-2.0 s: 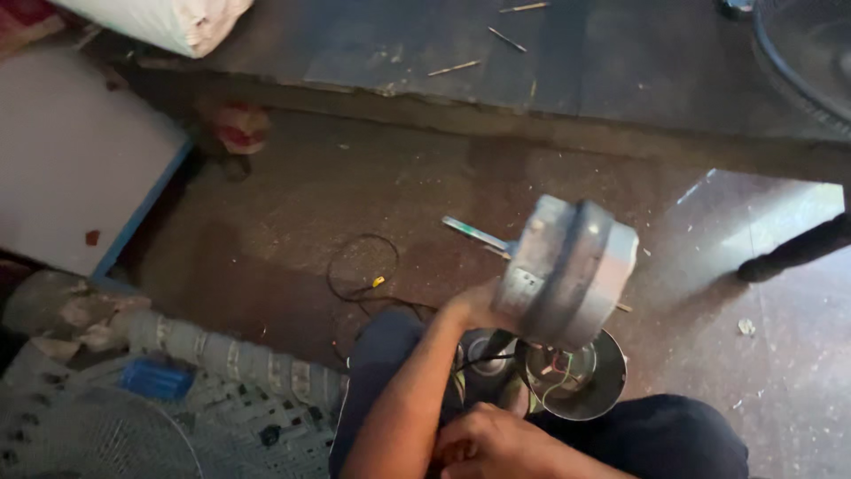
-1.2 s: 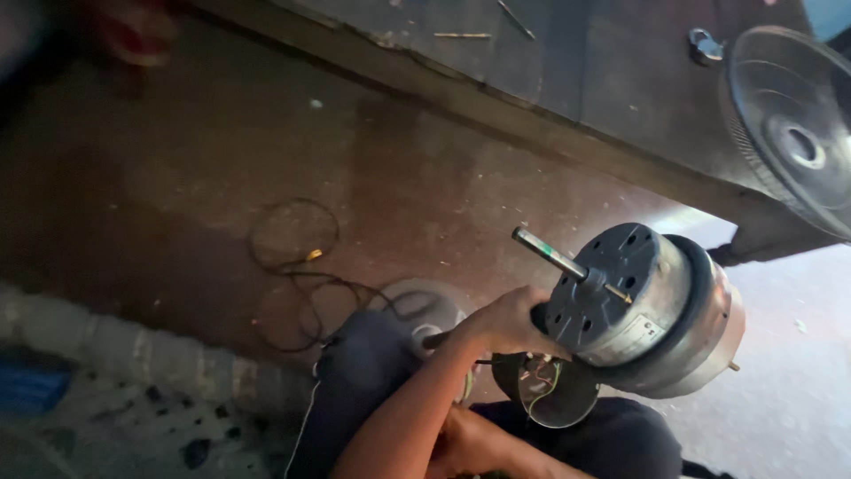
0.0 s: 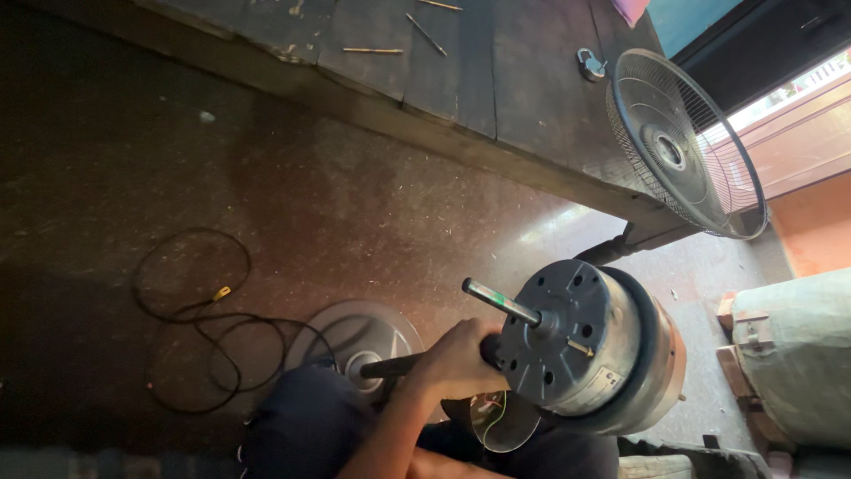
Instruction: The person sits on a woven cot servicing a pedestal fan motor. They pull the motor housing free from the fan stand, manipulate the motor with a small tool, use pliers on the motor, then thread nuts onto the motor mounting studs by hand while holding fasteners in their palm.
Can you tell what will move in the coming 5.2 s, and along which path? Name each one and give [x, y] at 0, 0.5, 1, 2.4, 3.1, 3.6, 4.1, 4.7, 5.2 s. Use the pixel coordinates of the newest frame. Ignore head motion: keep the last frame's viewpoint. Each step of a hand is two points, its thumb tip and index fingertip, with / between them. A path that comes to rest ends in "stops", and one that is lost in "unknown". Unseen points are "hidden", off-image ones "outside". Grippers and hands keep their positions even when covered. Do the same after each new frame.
silver fan motor: [592, 346] [555, 335] [479, 301] [441, 316] [456, 319] [590, 346] stops
left hand: [517, 380]/[506, 367] [497, 373]/[497, 343] [413, 356]/[414, 341] [249, 425]/[255, 388] [261, 421]/[268, 385] [322, 382]/[307, 360] [177, 425]/[131, 383] outside outside/[158, 461]
right hand: outside outside outside outside outside outside outside outside/[387, 468] outside

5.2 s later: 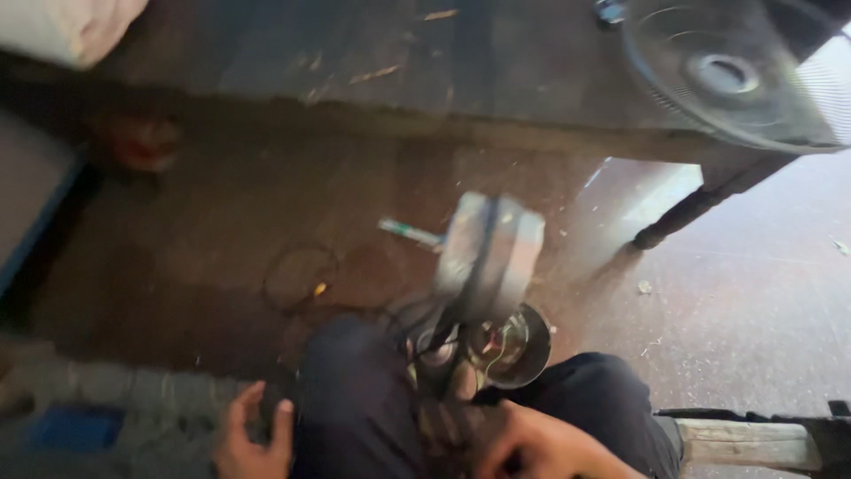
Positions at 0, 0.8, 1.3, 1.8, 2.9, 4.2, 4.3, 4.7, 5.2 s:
silver fan motor: [488, 259] [536, 292] [577, 291] [609, 296] [583, 266] [465, 246] [465, 246] [455, 244] [450, 239]
long metal bolt: [374, 75] [374, 75] hidden hidden [410, 278] hidden hidden hidden hidden
left hand: [289, 404]/[259, 385] [390, 68]/[386, 58] [377, 36]/[376, 34] unknown
right hand: outside/[487, 478] [621, 311]/[624, 304] [622, 342]/[632, 324] [628, 363]/[638, 331] [625, 355]/[645, 335] [582, 342]/[585, 351] [561, 340]/[565, 346] [478, 319]/[534, 247] [472, 315]/[519, 244]

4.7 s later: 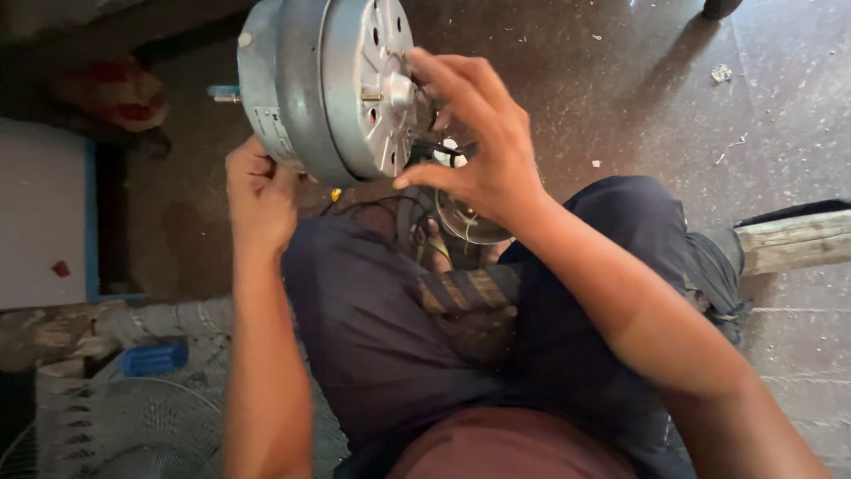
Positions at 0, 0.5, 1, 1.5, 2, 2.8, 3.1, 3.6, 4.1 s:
silver fan motor: [328, 88] [324, 83] [315, 85] [318, 83] [319, 85] [319, 89] [321, 92] [345, 97] [347, 99]
left hand: [299, 152]/[310, 150] [286, 162]/[291, 146] [259, 169]/[226, 133] [262, 174]/[248, 145] [275, 183]/[243, 133] [299, 190]/[252, 132] [274, 177]/[282, 148] [305, 176]/[325, 172] [316, 173]/[328, 159]
right hand: [395, 177]/[424, 52] [390, 174]/[405, 56] [389, 178]/[412, 55] [392, 192]/[422, 15] [385, 193]/outside [388, 189]/outside [388, 189]/outside [391, 198]/[413, 11] [396, 198]/[415, 9]

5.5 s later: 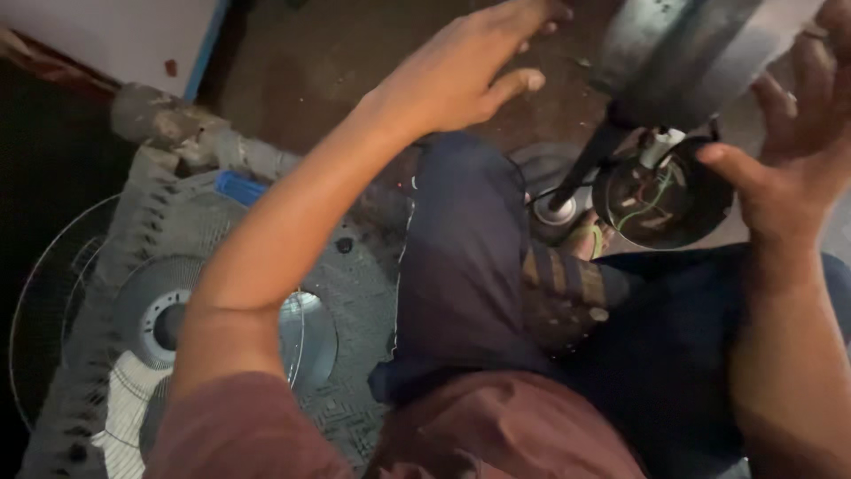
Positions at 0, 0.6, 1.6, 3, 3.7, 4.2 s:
silver fan motor: [705, 53] [709, 15] [713, 15] [717, 22] [696, 170] [715, 170]
left hand: [535, 69]/[546, 14] outside [523, 6]/outside [585, 80]/[605, 67] outside outside
right hand: [700, 165]/[839, 46] outside outside outside [792, 154]/[791, 151] [783, 160]/[793, 144]

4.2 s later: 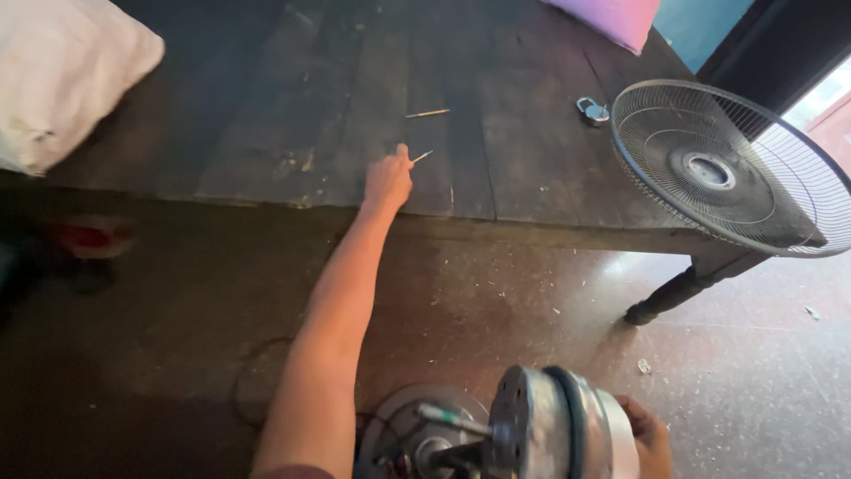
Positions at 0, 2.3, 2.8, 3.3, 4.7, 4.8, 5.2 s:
silver fan motor: [558, 426] [586, 388] [621, 433] [614, 444] [625, 406] [620, 408] [593, 416]
long metal bolt: [419, 158] hidden [438, 378] [457, 388] [475, 351] [467, 354] [455, 356]
long metal bolt: [428, 113] hidden [449, 368] [467, 380] hidden hidden hidden
left hand: [419, 151]/[414, 147] [278, 247]/[276, 222] [476, 393]/[467, 381] [492, 396]/[478, 382] [492, 378]/[494, 394] [487, 376]/[492, 394] [477, 374]/[491, 391]
right hand: [597, 412]/[595, 395] [628, 392]/[624, 343] outside/[698, 353] [674, 478]/[658, 356] outside/[652, 377] outside/[652, 377] outside/[637, 376]

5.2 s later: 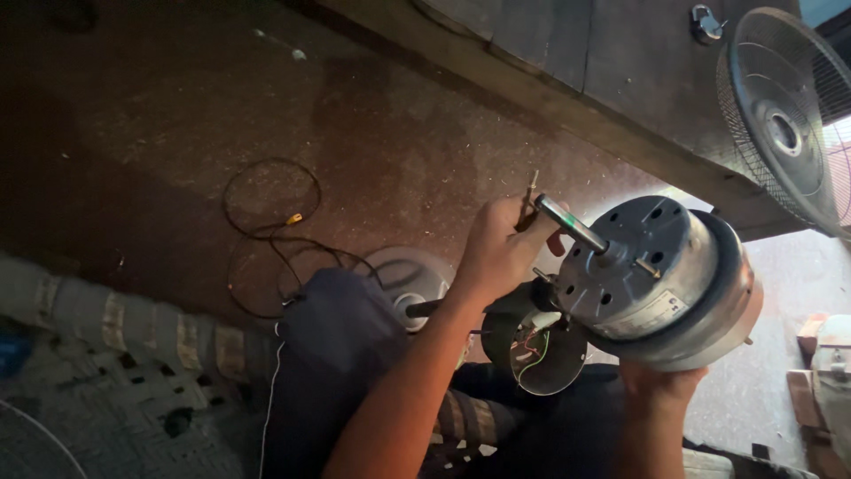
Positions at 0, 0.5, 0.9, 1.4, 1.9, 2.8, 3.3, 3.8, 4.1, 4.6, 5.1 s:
silver fan motor: [657, 282] [657, 284] [652, 278] [660, 278] [657, 276] [652, 274] [589, 265] [607, 261] [611, 256] [639, 266] [606, 261]
long metal bolt: [529, 197] [537, 204] [501, 187] [517, 188] [533, 190] [554, 213] hidden hidden hidden hidden hidden
left hand: [563, 213]/[561, 236] [566, 222]/[562, 238] [543, 205]/[535, 208] [565, 226]/[564, 220] [560, 220]/[551, 224] [563, 228]/[568, 220] [468, 212]/[475, 195] [437, 180]/[434, 154] [434, 177]/[430, 150] [422, 173]/[416, 145] [409, 179]/[403, 151]
right hand: [707, 377]/[705, 262] [623, 370]/[678, 287] [624, 364]/[677, 280] [629, 366]/[680, 280] [623, 360]/[665, 287] [617, 359]/[662, 273] [587, 359]/[645, 242] [581, 358]/[659, 243] [577, 350]/[661, 242] [583, 364]/[685, 249] [571, 363]/[657, 236]

